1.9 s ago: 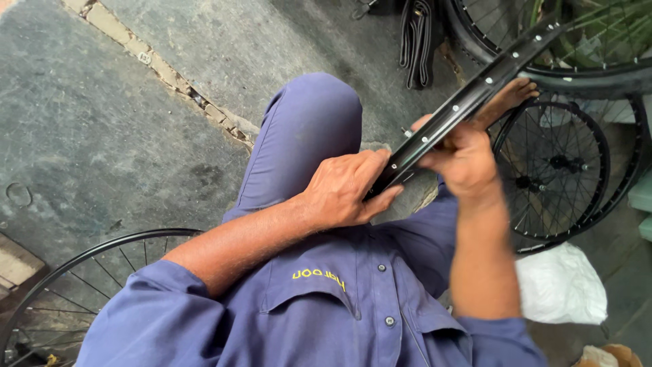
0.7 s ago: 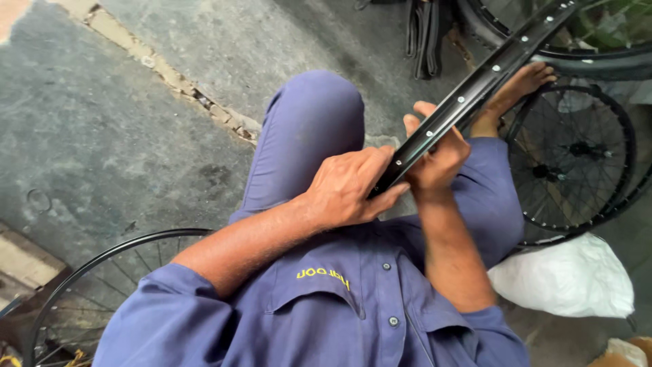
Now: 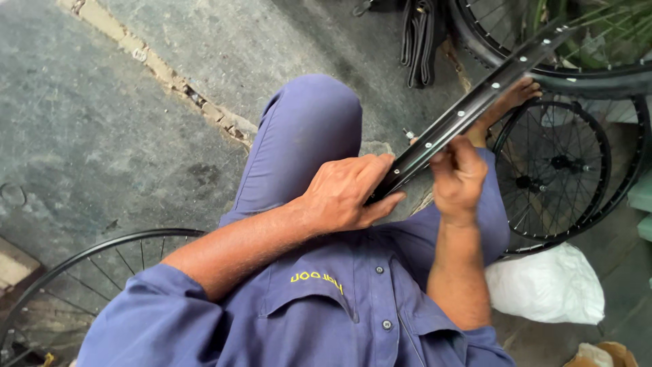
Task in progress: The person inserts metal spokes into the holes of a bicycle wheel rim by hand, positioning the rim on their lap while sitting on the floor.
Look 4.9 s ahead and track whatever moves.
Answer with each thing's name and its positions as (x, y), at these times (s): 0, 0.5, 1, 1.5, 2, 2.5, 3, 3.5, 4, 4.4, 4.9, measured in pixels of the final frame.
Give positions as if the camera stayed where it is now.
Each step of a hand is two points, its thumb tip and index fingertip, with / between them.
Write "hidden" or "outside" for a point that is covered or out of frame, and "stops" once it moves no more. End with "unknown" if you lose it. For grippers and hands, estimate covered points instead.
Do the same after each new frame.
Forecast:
black spoked bicycle wheel: (461, 116) (465, 113) (457, 111) (458, 115) (460, 121) (461, 139) (471, 149) (497, 130) (486, 124) (488, 124) (486, 118)
small round metal spoke wrench: hidden hidden (439, 156) (435, 156) (439, 151) (448, 155) (456, 159) (465, 163) (456, 140) (448, 155) (457, 156)
left hand: (397, 199)/(391, 160) (399, 201)/(394, 162) (395, 197)/(388, 162) (396, 198)/(389, 165) (394, 191)/(387, 160) (452, 153)/(450, 85) (431, 205)/(442, 129) (414, 220)/(431, 158) (412, 202)/(414, 161) (415, 200)/(407, 177) (410, 203)/(407, 178)
right hand: (434, 144)/(438, 128) (427, 161)/(425, 114) (410, 137)/(433, 134) (415, 166)/(424, 121) (420, 140)/(440, 133) (401, 157)/(421, 145) (414, 192)/(399, 168) (454, 171)/(475, 169) (455, 146)/(444, 120) (449, 162)/(452, 145) (424, 163)/(432, 131)

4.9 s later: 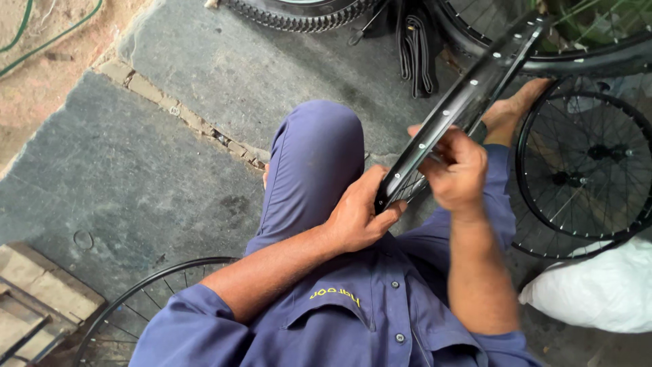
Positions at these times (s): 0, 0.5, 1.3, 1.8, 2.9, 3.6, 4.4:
left hand: (401, 205)/(395, 181) (393, 210)/(391, 187) stops
right hand: (405, 164)/(409, 134) (436, 153)/(434, 122) (412, 153)/(407, 142) (417, 150)/(437, 153) (405, 169)/(405, 141) (399, 163)/(406, 143) (396, 143)/(430, 146)

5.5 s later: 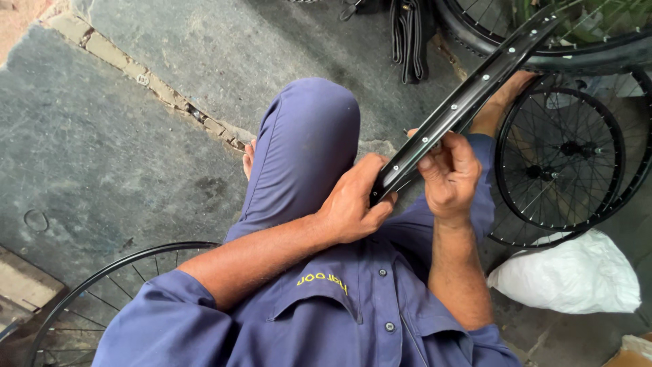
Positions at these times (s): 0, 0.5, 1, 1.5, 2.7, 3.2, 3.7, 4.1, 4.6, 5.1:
black spoked bicycle wheel: (458, 110) (470, 125) (463, 115) (454, 115) (450, 111) (455, 117) (455, 114) stops
small round metal spoke wrench: (436, 149) (436, 156) (436, 162) (428, 150) (435, 155) (435, 156) (436, 156) (437, 157) hidden hidden
left hand: (392, 198)/(391, 171) (414, 186)/(438, 125) (395, 196)/(405, 146) (398, 207)/(395, 145) (390, 207)/(380, 128) (410, 219)/(379, 182) stops
right hand: (420, 157)/(429, 134) (410, 176)/(406, 166) (426, 177)/(433, 162) (413, 149)/(422, 127) (419, 148)/(439, 142) (407, 134)/(440, 129) (421, 171)/(411, 131) (413, 134)/(432, 140) (404, 161)/(415, 140) (404, 135)/(411, 125)

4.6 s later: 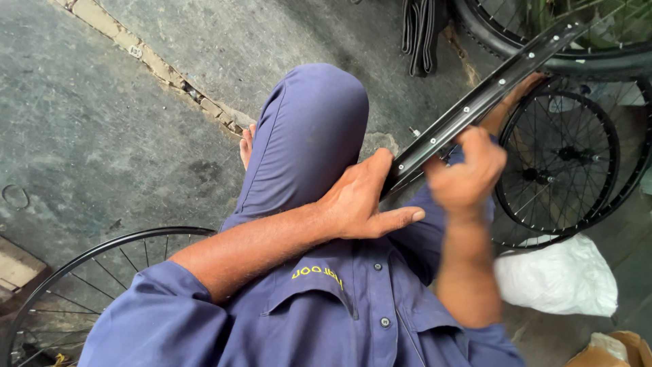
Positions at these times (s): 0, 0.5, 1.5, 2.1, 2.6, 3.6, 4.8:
black spoked bicycle wheel: (471, 111) (469, 112) (466, 110) (466, 109) (467, 108) (468, 110) (452, 150)
left hand: (416, 218)/(382, 178) (413, 218)/(383, 178) (415, 215)/(382, 179) (415, 216)/(385, 178) (415, 213)/(384, 176) (417, 215)/(386, 178) (457, 145)/(489, 73)
right hand: (408, 158)/(421, 138) (412, 132)/(421, 123) (438, 147)/(432, 114) (431, 141)/(441, 133) (409, 130)/(444, 145) (441, 142)/(438, 128) (435, 149)/(434, 141)

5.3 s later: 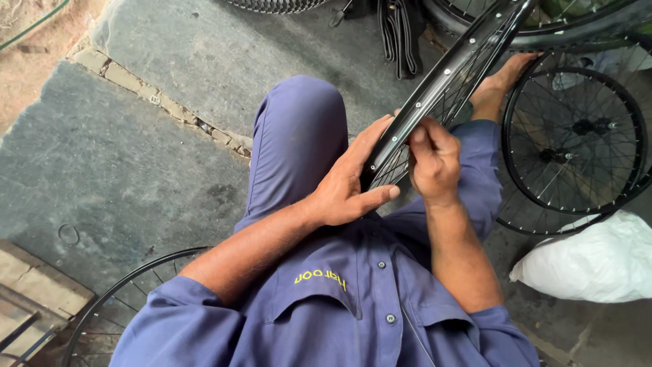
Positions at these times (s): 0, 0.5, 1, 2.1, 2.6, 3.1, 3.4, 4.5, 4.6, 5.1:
black spoked bicycle wheel: (440, 100) (421, 92) (425, 108) (401, 88) (427, 86) (431, 73) (429, 70) (421, 62) stops
small round metal spoke wrench: hidden hidden (410, 144) hidden (420, 138) (421, 131) (421, 129) (420, 120) (417, 123) (419, 114)
left hand: (394, 193)/(386, 120) (394, 197)/(362, 110) (367, 186)/(361, 104) (378, 175)/(373, 94) (381, 185)/(389, 91) (380, 183)/(370, 88) (380, 179)/(363, 90) (381, 174)/(364, 88) stops
right hand: (409, 131)/(406, 121) (393, 148)/(402, 129) (393, 129)/(409, 121) (402, 138)/(406, 113) (429, 128)/(405, 108) (397, 106)/(414, 98) (380, 109)/(383, 96) (386, 114)/(389, 99) (388, 105)/(411, 106) (387, 128)/(390, 103)

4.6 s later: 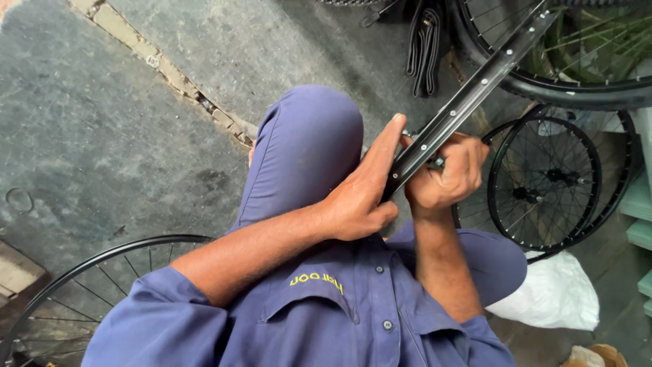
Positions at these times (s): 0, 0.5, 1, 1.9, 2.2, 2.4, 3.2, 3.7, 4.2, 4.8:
black spoked bicycle wheel: (461, 109) (463, 106) (463, 106) (465, 127) (472, 137) (471, 136) (464, 127) (464, 129) (463, 134) (457, 119)
small round metal spoke wrench: (436, 161) (443, 155) (436, 162) (424, 174) (436, 177) (443, 179) (442, 172) (432, 170) (422, 168) (438, 152)
left hand: (387, 205)/(396, 118) (390, 205)/(397, 116) (388, 206)/(398, 117) (400, 216)/(407, 128) (378, 232)/(409, 161) (380, 231)/(412, 162) (378, 223)/(398, 159) (396, 219)/(398, 144) (410, 188)/(440, 105) (381, 214)/(407, 143)
right hand: (411, 134)/(435, 143) (408, 161)/(414, 134) (440, 147)/(435, 127) (408, 175)/(426, 153) (414, 161)/(442, 168) (423, 176)/(441, 160) (422, 163)/(433, 153) (431, 159)/(422, 152) (426, 177)/(428, 165) (431, 158)/(445, 141)

